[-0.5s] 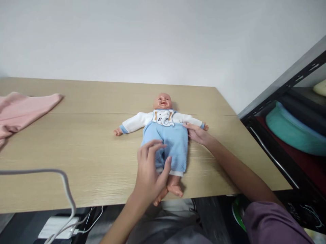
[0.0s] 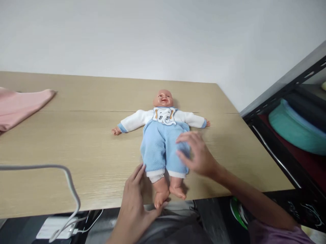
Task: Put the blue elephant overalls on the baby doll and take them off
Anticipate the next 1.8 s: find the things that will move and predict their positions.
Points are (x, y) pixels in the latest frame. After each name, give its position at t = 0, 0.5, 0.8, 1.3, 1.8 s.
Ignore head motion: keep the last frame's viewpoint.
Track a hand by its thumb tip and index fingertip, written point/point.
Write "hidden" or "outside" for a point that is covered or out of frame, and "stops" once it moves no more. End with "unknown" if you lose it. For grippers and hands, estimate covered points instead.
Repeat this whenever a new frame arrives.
left hand: (163, 197)/(143, 167) (150, 195)/(144, 171) (158, 197)/(154, 174) (170, 190)/(173, 171) (186, 130)/(183, 116)
right hand: (179, 150)/(177, 143) (162, 190)/(158, 169) (179, 195)/(187, 170) (182, 197)/(186, 172) (198, 129)/(202, 114)

